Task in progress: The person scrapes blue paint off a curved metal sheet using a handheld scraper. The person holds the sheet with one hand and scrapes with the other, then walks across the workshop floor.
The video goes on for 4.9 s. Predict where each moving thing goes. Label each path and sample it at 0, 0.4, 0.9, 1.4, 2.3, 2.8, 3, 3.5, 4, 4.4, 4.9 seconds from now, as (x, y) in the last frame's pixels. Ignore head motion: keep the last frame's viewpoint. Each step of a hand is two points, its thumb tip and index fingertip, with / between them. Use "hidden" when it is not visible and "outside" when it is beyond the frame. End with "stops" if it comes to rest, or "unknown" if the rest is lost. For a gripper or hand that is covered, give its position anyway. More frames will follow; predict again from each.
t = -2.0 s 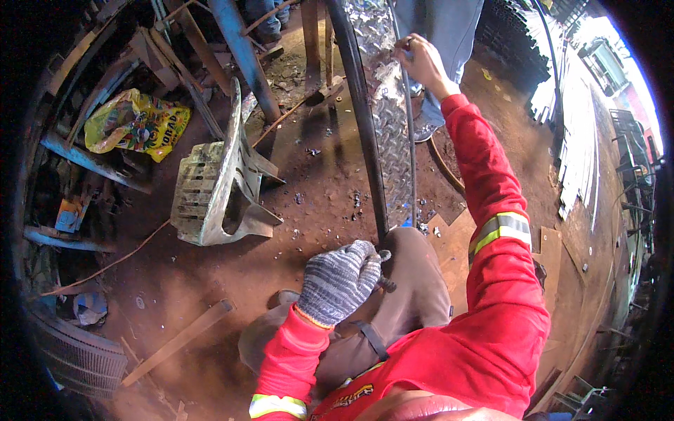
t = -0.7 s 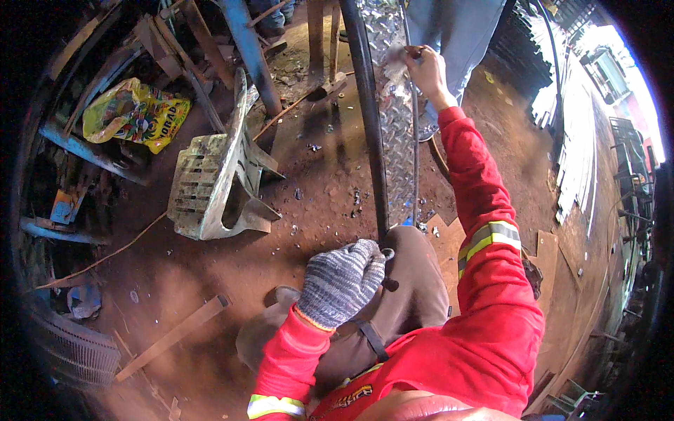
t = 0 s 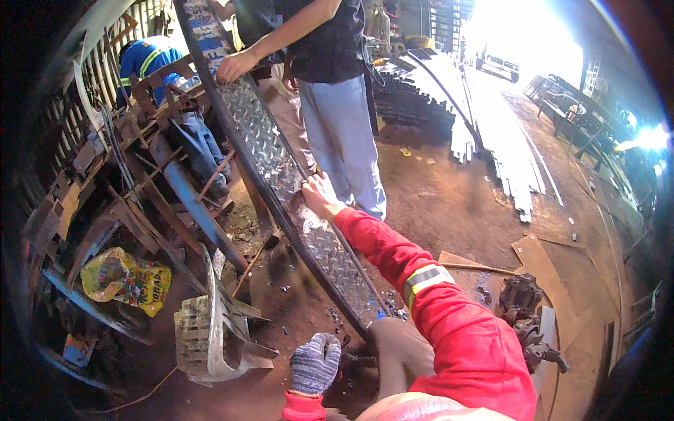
left hand: (334, 341)/(330, 341) (326, 344)/(324, 343) (326, 339)/(325, 339) (324, 336)/(321, 336) (323, 347)/(320, 345) (321, 345)/(320, 344) stops
right hand: (305, 196)/(306, 192) (324, 158)/(329, 154) (326, 186)/(327, 185) (305, 192)/(308, 184) (309, 194)/(311, 190) (309, 192)/(313, 188) (314, 181)/(317, 177) (313, 190)/(312, 185) (312, 192)/(314, 190) (308, 182)/(311, 177) (311, 188)/(314, 184)

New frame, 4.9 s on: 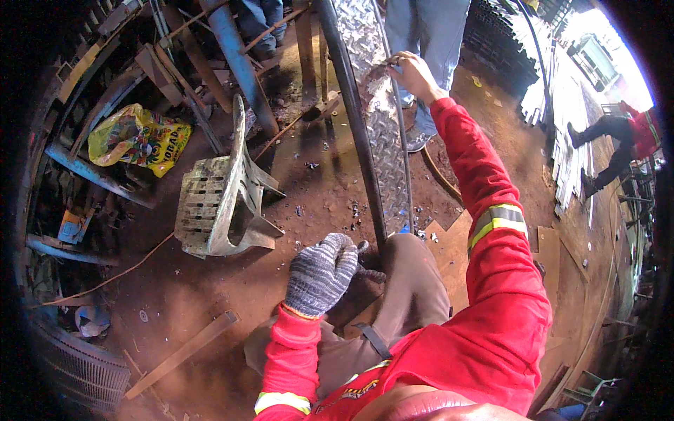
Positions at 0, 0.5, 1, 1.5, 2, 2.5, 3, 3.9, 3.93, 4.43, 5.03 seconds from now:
left hand: (349, 247)/(347, 244) (350, 245)/(347, 241) (325, 215)/(322, 215) (184, 344)/(191, 337) unknown
right hand: (389, 67)/(393, 64) (393, 54)/(396, 50) (433, 183)/(435, 169) (460, 284)/(471, 288) unknown

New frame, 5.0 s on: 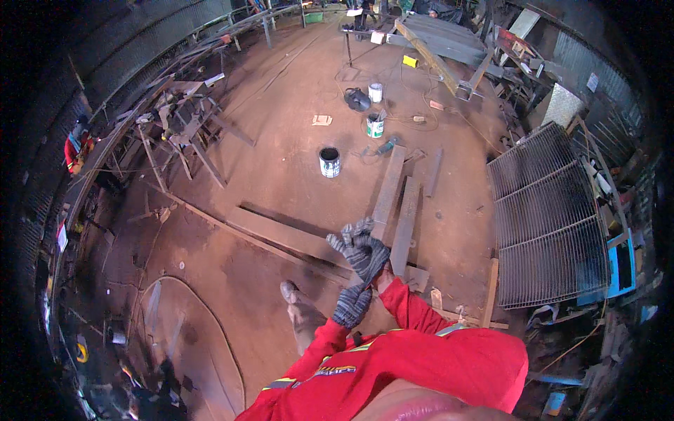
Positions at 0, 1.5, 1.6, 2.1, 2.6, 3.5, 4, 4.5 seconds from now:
left hand: (368, 293)/(369, 293) (275, 88)/(274, 89) (276, 87)/(275, 87) (275, 56)/(274, 59) (288, 38)/(289, 39) (309, 22)/(309, 24) outside (328, 3)/(329, 3)
right hand: (372, 233)/(367, 223) (276, 105)/(279, 100) (278, 99)/(281, 98) (278, 63)/(281, 63) (297, 30)/(293, 28) (312, 29)/(313, 30) outside outside

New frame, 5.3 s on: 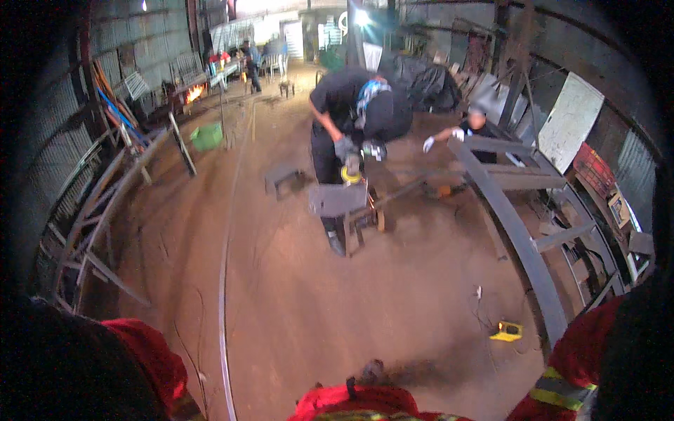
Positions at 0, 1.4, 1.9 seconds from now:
right hand: (402, 342)/(396, 330) (350, 386)/(354, 386) (353, 371)/(356, 372)

